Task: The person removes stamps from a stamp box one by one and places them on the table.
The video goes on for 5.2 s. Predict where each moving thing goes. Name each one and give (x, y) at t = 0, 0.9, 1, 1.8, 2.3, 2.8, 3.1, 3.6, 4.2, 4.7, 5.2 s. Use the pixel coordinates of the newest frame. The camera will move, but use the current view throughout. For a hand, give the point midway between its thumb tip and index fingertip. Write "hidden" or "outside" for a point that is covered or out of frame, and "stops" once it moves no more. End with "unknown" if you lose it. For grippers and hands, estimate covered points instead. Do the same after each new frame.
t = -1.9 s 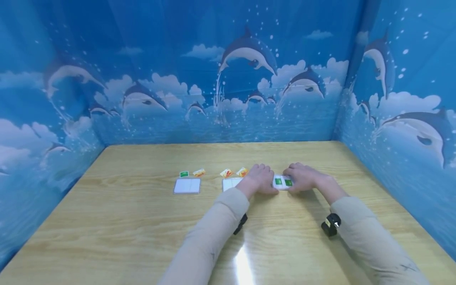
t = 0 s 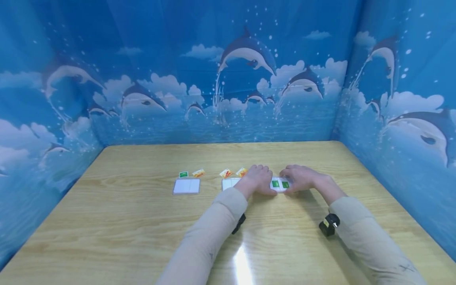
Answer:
clear plastic stamp box lid: (281, 184) (280, 182) (280, 183) (280, 182) (286, 178) (289, 183) (286, 193) (285, 205) stops
right hand: (281, 185) (281, 183) (281, 183) (280, 183) (291, 178) (294, 182) (290, 194) (288, 207) (285, 206) (292, 183) (294, 176)

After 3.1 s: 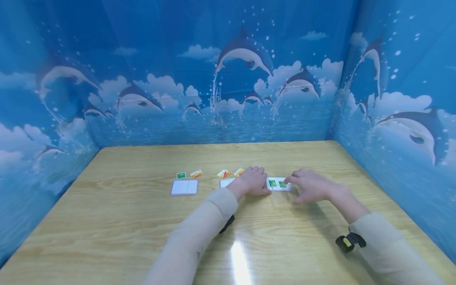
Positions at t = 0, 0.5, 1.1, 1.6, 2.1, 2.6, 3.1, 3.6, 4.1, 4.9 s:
clear plastic stamp box lid: (284, 192) (283, 204) stops
right hand: (288, 194) (286, 206) (283, 205) (290, 182) (291, 175) (285, 179) (284, 183) (283, 183) (284, 184) (288, 181)

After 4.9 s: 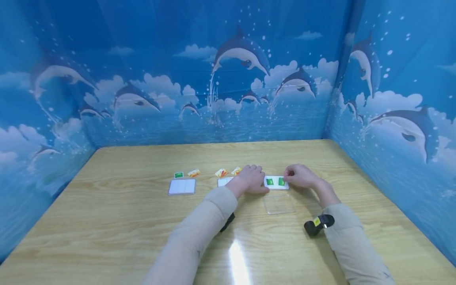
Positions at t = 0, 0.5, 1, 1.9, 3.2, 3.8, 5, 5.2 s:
green postage stamp: (281, 181) (284, 173) (284, 171) (280, 172) stops
right hand: (285, 179) (289, 172) (288, 170) (283, 170) (276, 170) (271, 177) (274, 179) (275, 178)

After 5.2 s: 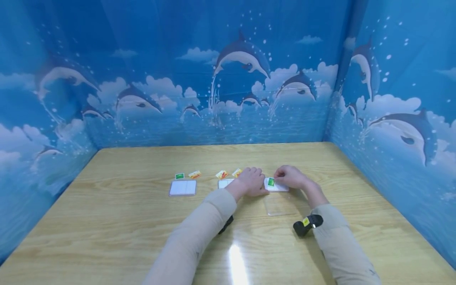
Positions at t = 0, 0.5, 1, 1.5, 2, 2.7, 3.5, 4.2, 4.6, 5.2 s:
green postage stamp: (271, 182) (274, 175) (273, 170) (268, 170) stops
left hand: (265, 186) (264, 186) (265, 186) (265, 185) (265, 185) (265, 185) (264, 183) (267, 185) (271, 199) (271, 206)
right hand: (275, 180) (279, 173) (277, 169) (273, 169) (271, 170) (271, 170) (276, 167) (278, 176) (281, 186) (282, 199)

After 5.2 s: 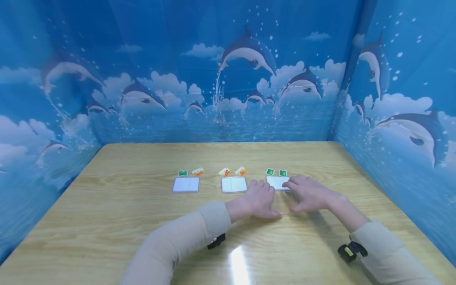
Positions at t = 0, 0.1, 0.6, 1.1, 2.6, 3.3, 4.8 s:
clear plastic stamp box lid: (284, 205) (284, 205) (284, 205) (283, 201) (281, 180) stops
left hand: (275, 206) (274, 207) (275, 207) (274, 202) (270, 183) stops
right hand: (286, 198) (287, 200) (287, 204) (287, 200) (286, 181) stops

